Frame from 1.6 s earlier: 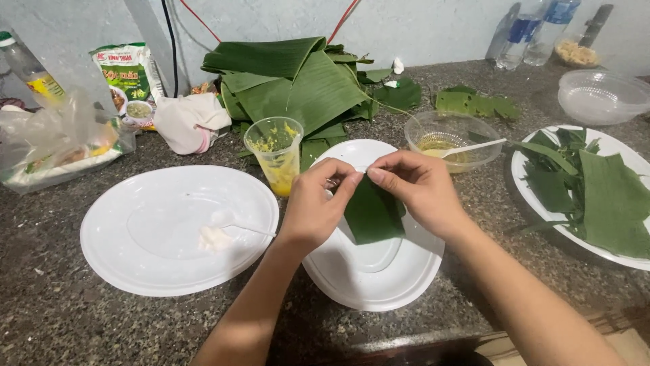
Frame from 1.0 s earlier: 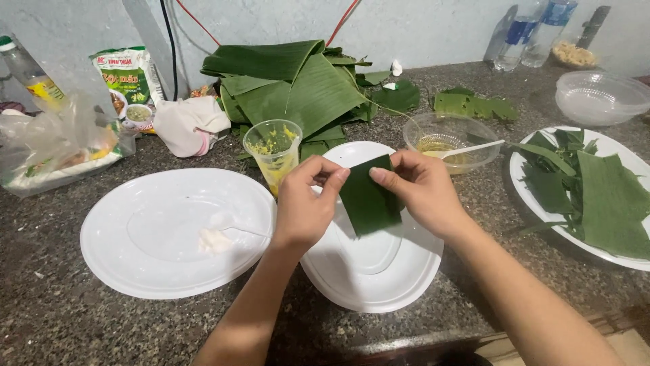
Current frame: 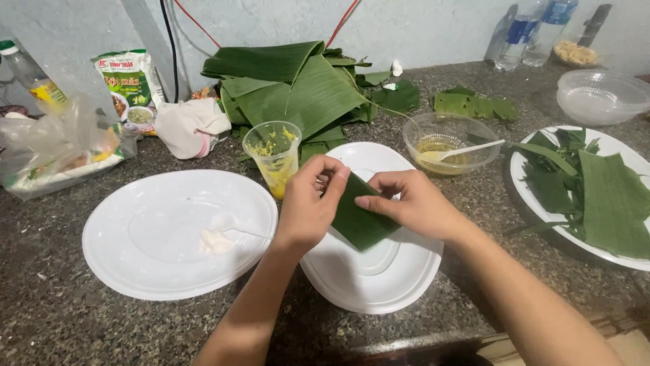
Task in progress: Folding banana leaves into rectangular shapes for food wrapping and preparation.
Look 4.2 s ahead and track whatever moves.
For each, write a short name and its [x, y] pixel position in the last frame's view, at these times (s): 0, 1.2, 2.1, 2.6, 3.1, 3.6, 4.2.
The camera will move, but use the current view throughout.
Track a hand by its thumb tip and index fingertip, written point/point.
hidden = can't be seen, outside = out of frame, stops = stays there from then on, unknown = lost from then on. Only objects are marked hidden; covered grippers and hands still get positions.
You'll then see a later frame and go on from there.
green banana leaf piece: [362, 213] [374, 216] [372, 231] [378, 245] [362, 212] [366, 182] [358, 182]
left hand: [342, 169]/[345, 176] [344, 190]/[345, 197] [350, 191]/[352, 198] [358, 202]/[352, 214] [337, 177]/[341, 178] [363, 186]/[333, 137] [337, 161]/[324, 214]
right hand: [360, 203]/[361, 201] [367, 194]/[368, 195] [364, 187]/[361, 192] [365, 203]/[366, 209] [362, 193]/[361, 197] [368, 176]/[371, 183] [363, 176]/[356, 181]

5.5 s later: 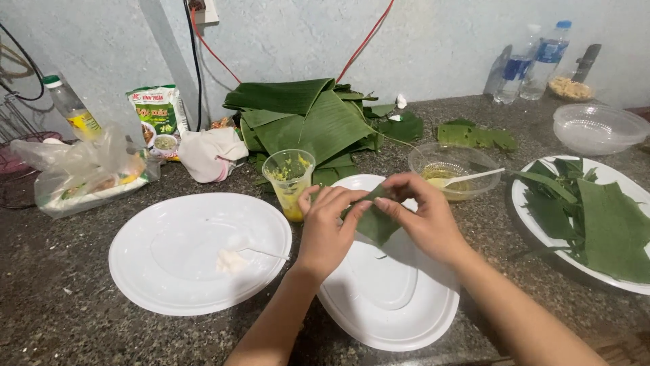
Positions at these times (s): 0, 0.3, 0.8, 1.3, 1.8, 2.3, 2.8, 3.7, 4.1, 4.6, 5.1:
green banana leaf piece: [374, 217] [381, 232] [387, 231] [387, 238] [384, 221] [381, 228] [391, 222] [373, 209] [358, 197] [359, 188] [382, 196]
left hand: [368, 203]/[371, 197] [373, 205]/[372, 205] [374, 209]/[371, 202] [373, 210]/[372, 211] [360, 201]/[359, 208] [366, 206]/[365, 211] [371, 214]/[364, 224] [354, 195]/[357, 202] [356, 193]/[354, 194] [339, 187]/[341, 184] [357, 201]/[365, 177]
right hand: [378, 203]/[382, 184] [380, 200]/[378, 194] [383, 198]/[384, 193] [377, 203]/[375, 201] [383, 193]/[379, 184] [380, 197]/[376, 200] [395, 187]/[388, 190] [375, 200]/[389, 174] [378, 195]/[390, 188] [383, 191]/[397, 171] [392, 199]/[415, 136]

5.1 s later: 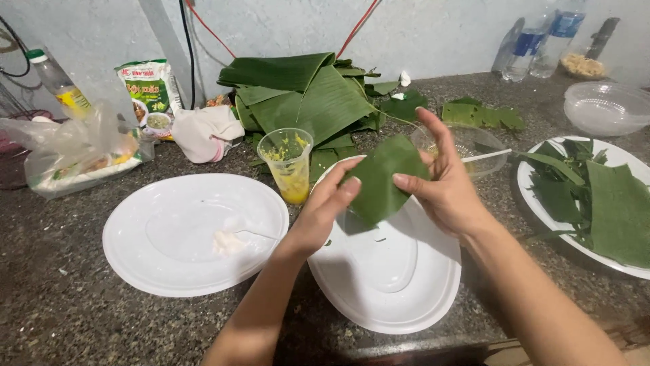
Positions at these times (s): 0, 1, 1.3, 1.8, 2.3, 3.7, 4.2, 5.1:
green banana leaf piece: [384, 179] [368, 220] [371, 223] [375, 224] [372, 225] [371, 225] [373, 222] [384, 225]
left hand: [357, 184]/[366, 159] [367, 199]/[371, 206] [366, 197]/[374, 208] [365, 196]/[371, 208] [363, 191]/[377, 201] [365, 198]/[377, 198] [367, 195]/[376, 194] [353, 187]/[370, 151]
right hand: [393, 182]/[420, 114] [375, 206]/[375, 202] [377, 205]/[378, 203] [374, 199]/[372, 198] [375, 194]/[375, 193] [376, 202]/[375, 198] [380, 198]/[378, 194] [378, 207]/[366, 208]

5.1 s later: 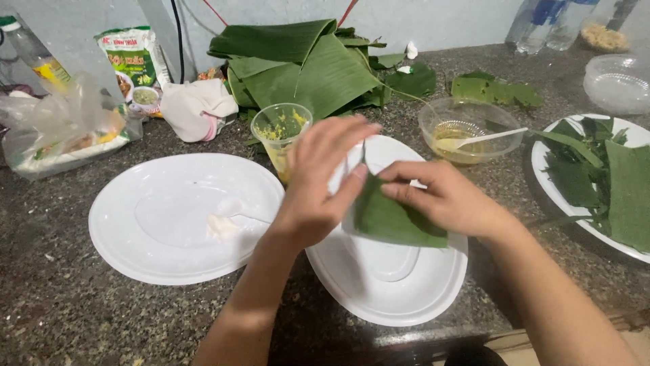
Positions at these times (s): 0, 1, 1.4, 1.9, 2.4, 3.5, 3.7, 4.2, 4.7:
green banana leaf piece: [391, 211] [378, 220] [385, 213] [382, 210] [380, 212] [378, 205] stops
left hand: [358, 170]/[378, 129] [375, 187]/[378, 204] [376, 189]/[384, 188] [375, 184]/[388, 187] [370, 188]/[378, 185] [372, 192]/[376, 189] [374, 195]/[378, 192] [371, 189]/[376, 186] [372, 184]/[379, 184]
right hand: [384, 191]/[371, 192] [386, 202]/[382, 201] [391, 191]/[385, 189] [388, 189]/[386, 189] [382, 195]/[379, 190] [386, 189]/[383, 183] [387, 204]/[383, 189] [387, 196]/[382, 174] [385, 185]/[382, 181]

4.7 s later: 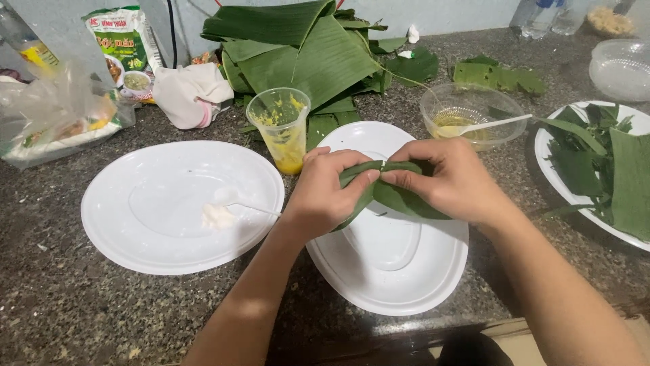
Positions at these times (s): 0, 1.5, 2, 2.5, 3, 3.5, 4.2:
green banana leaf piece: [381, 189] [381, 198] [384, 205] [378, 202] [377, 199] [376, 204] [372, 200]
left hand: [372, 172]/[379, 171] [371, 190]/[372, 187] [373, 193]/[376, 190] [372, 190]/[386, 186] [369, 202]/[368, 187] [367, 200]/[358, 204] [372, 189]/[381, 188]
right hand: [386, 173]/[382, 169] [389, 192]/[386, 192] [386, 197]/[381, 194] [389, 195]/[382, 190] [391, 197]/[387, 187] [387, 204]/[384, 197] [385, 190]/[381, 188]

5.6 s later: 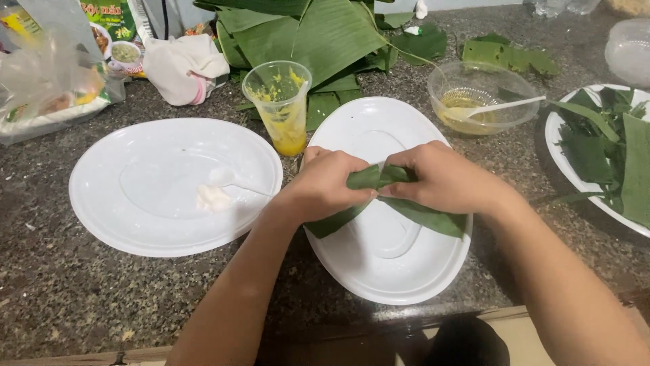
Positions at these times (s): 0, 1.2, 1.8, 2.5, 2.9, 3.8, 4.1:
green banana leaf piece: [372, 186] [363, 180] [364, 182] [354, 186] [352, 189] [341, 183] [366, 184]
green banana leaf strip: hidden hidden hidden hidden hidden [535, 118] [649, 157]
left hand: [367, 191]/[356, 195] [367, 182]/[359, 187] [369, 181]/[355, 193] [374, 178]/[381, 164] [375, 183]/[380, 178] [369, 159]/[366, 156] [356, 137]/[375, 134]
right hand: [388, 192]/[380, 176] [387, 189]/[385, 175] [389, 190]/[381, 188] [397, 170]/[391, 162] [393, 184]/[386, 178] [530, 67]/[530, 57] outside

